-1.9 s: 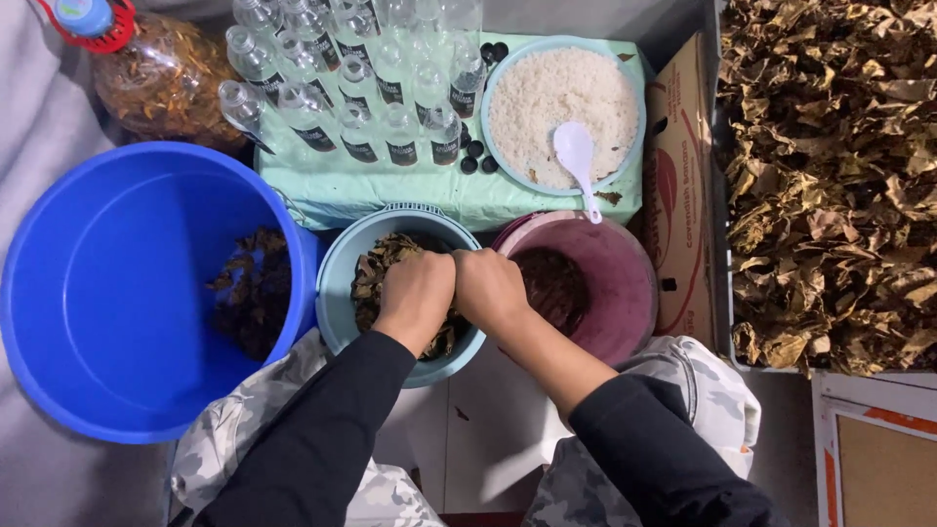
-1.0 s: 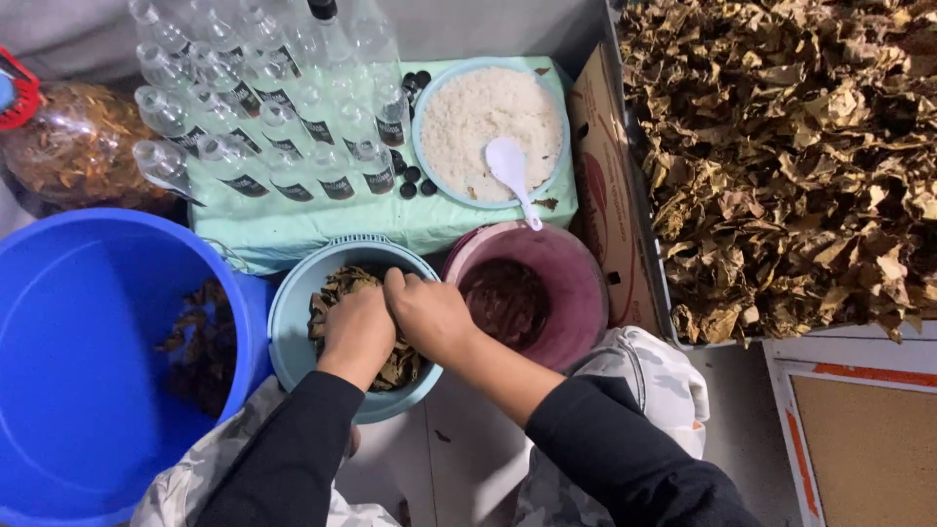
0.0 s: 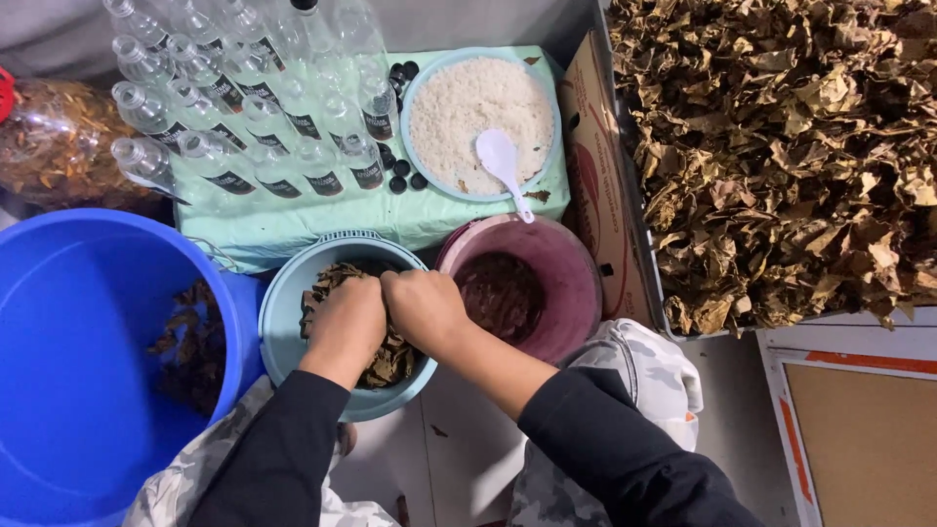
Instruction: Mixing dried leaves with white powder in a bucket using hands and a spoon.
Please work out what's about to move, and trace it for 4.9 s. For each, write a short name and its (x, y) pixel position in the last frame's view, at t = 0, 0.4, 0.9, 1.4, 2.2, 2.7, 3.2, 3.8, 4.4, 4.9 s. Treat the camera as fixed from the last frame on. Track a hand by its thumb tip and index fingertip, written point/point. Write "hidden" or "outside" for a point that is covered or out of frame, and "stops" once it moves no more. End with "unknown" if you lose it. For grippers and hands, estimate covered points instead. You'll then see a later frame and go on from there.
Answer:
handful of crumbled dried leaves: (385, 305) (357, 310) (426, 295) hidden hidden hidden hidden hidden hidden hidden
left hand: (367, 306)/(367, 312) (340, 332)/(331, 297) (410, 298)/(412, 309) (721, 263)/(736, 190) (663, 288)/(669, 255) (676, 291)/(676, 251) (667, 297)/(670, 258) (661, 295)/(673, 261) (657, 290)/(673, 266) (661, 302)/(665, 272)
right hand: (398, 292)/(399, 300) (372, 331)/(364, 306) (440, 287)/(437, 278) outside outside unknown

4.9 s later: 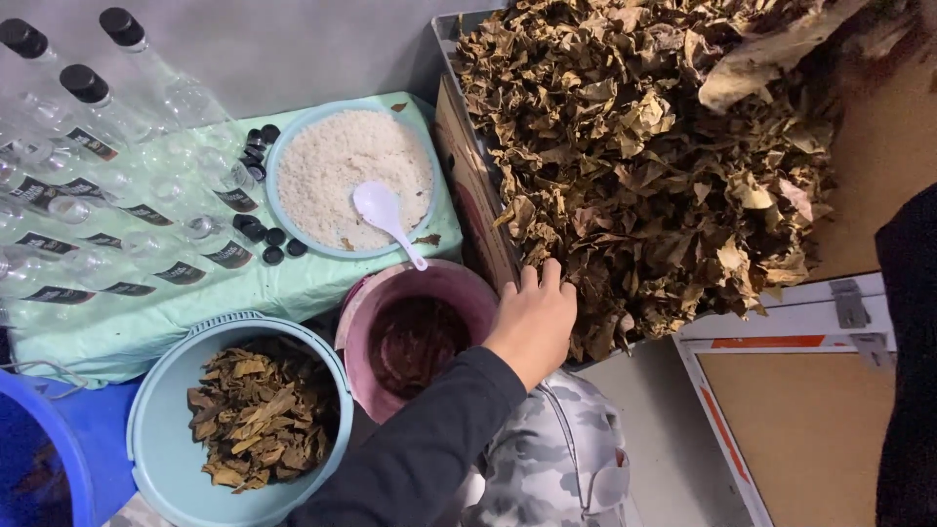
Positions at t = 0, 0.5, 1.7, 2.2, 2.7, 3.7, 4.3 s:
long dried leaf: (761, 28) outside outside (794, 9) (798, 24) (716, 128) (732, 128)
left hand: (557, 330)/(556, 299) (554, 327)/(561, 294) (552, 338)/(560, 301) (520, 333)/(517, 297) (535, 318)/(523, 278) (512, 339)/(509, 305) (516, 351)/(505, 314)

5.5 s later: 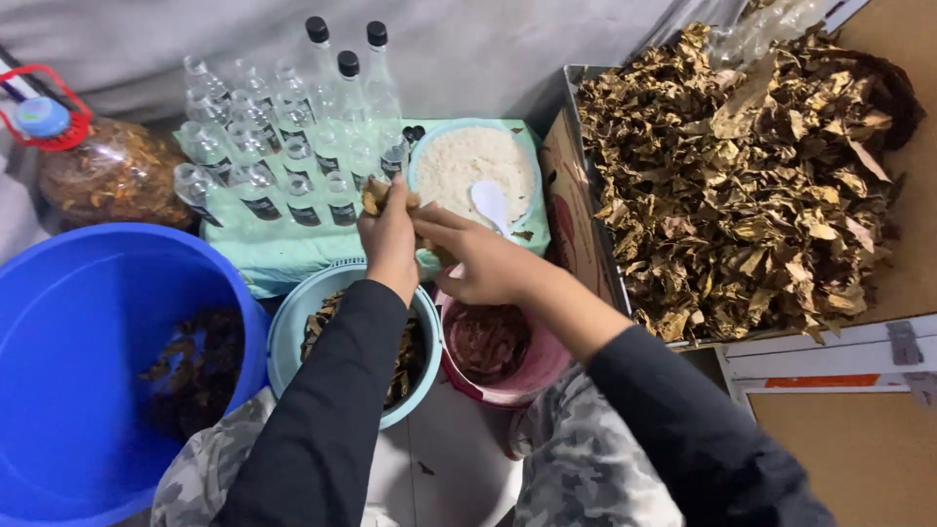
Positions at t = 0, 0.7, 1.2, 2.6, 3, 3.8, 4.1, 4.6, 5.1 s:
long dried leaf: (398, 209) (525, 250) (543, 211) (512, 237) (400, 294) (373, 281) (363, 278) (367, 294) (377, 303)
left hand: (407, 182)/(397, 193) (554, 264)/(520, 236) (578, 237)/(550, 192) (508, 247)/(496, 268) (397, 307)/(382, 286) (364, 290)/(367, 278) (391, 292)/(368, 267) (361, 305)/(367, 293) (351, 250)/(370, 283)
right hand: (444, 273)/(407, 230) (769, 134)/(721, 107) (629, 151)/(634, 172) (866, 72)/(874, 69) (422, 258)/(404, 254) (365, 273)/(367, 287) (366, 274)/(366, 288) (365, 302)/(383, 285) (362, 343)/(358, 315)

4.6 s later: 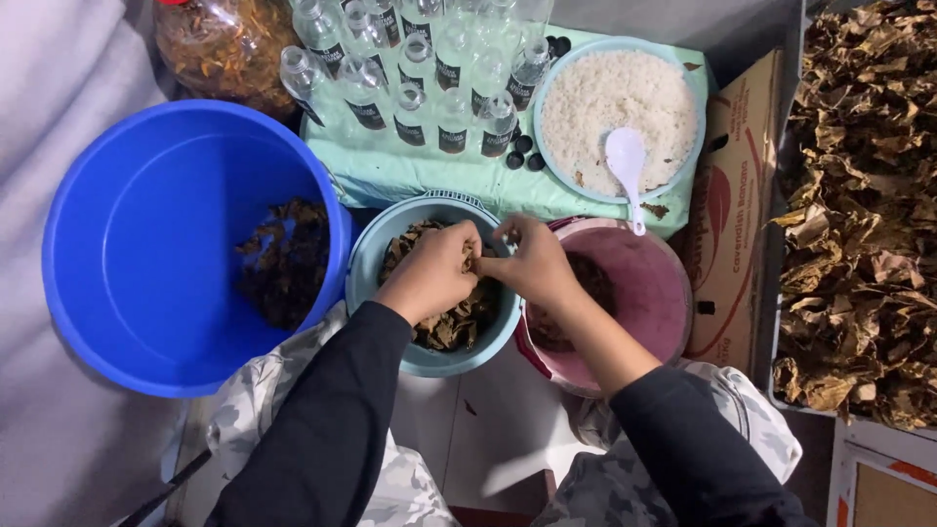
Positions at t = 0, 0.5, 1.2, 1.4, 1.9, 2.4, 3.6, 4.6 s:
long dried leaf: (473, 258) (481, 269) (479, 286) (471, 273) (463, 262) (459, 268) (466, 273) (472, 278)
left hand: (465, 271)/(474, 259) (471, 208)/(482, 252) (461, 292)/(469, 256) (453, 282)/(451, 285) (445, 265)/(448, 262) (445, 269)/(440, 279) (447, 270)/(448, 262) (451, 259)/(453, 253)
right hand: (468, 265)/(490, 246) (453, 305)/(453, 268) (488, 300)/(485, 282) (491, 294)/(474, 244) (481, 276)/(478, 254) (470, 287)/(454, 245) (475, 274)/(478, 263) (478, 274)/(482, 268)

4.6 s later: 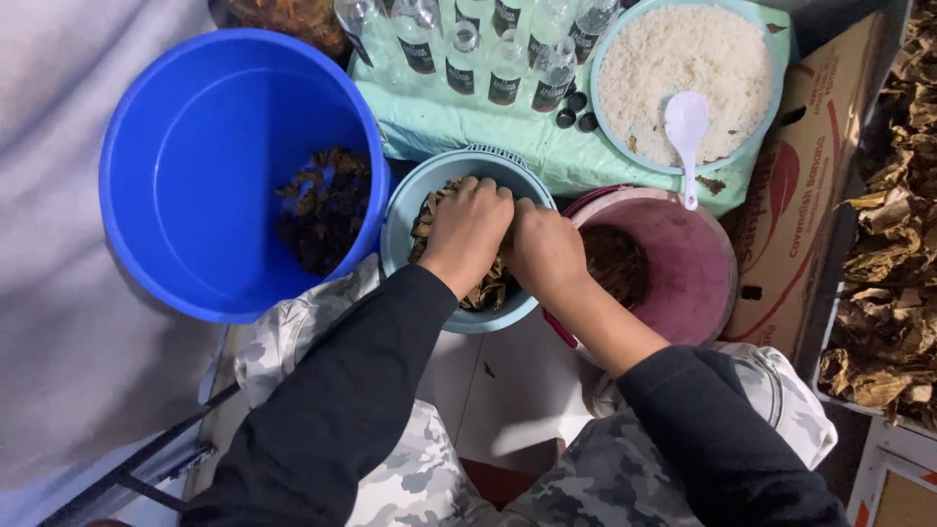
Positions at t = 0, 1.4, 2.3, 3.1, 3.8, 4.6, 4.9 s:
long dried leaf: (509, 237) (522, 228) (521, 218) (519, 231) (520, 235) (531, 209) (516, 229)
left hand: (491, 215)/(493, 209) (501, 216)/(501, 216) (490, 224)/(503, 198) (500, 222)/(501, 227) (501, 215)/(494, 242) (503, 207)/(510, 194) (497, 207)/(492, 230)
right hand: (516, 234)/(521, 228) (531, 237)/(529, 213) (512, 227)/(521, 208) (529, 229)/(530, 213) (533, 226)/(537, 223) (530, 215)/(538, 196) (522, 235)/(529, 224)

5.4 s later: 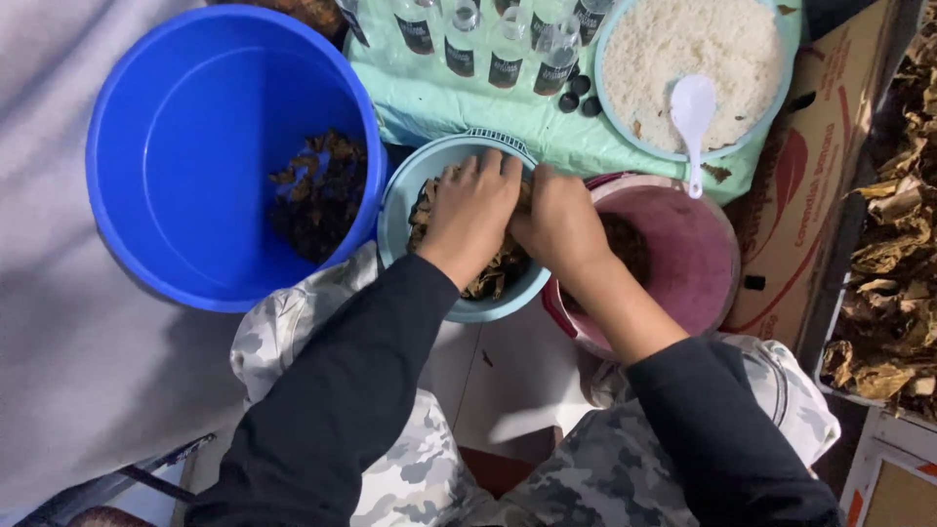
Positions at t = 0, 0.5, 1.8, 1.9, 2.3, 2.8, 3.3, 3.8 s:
long dried leaf: (523, 198) (517, 223) (521, 217) (522, 221) hidden hidden hidden hidden
left hand: (492, 200)/(508, 168) (502, 200)/(493, 221) (492, 239)/(484, 251) (500, 229)/(495, 240) (566, 245)/(568, 238) (582, 276)/(595, 238) (577, 274)/(579, 247) (567, 280)/(568, 252)
right hand: (528, 217)/(536, 192) (521, 208)/(530, 208) (540, 237)/(528, 196) (537, 236)/(528, 199) (594, 251)/(594, 219) outside outside outside

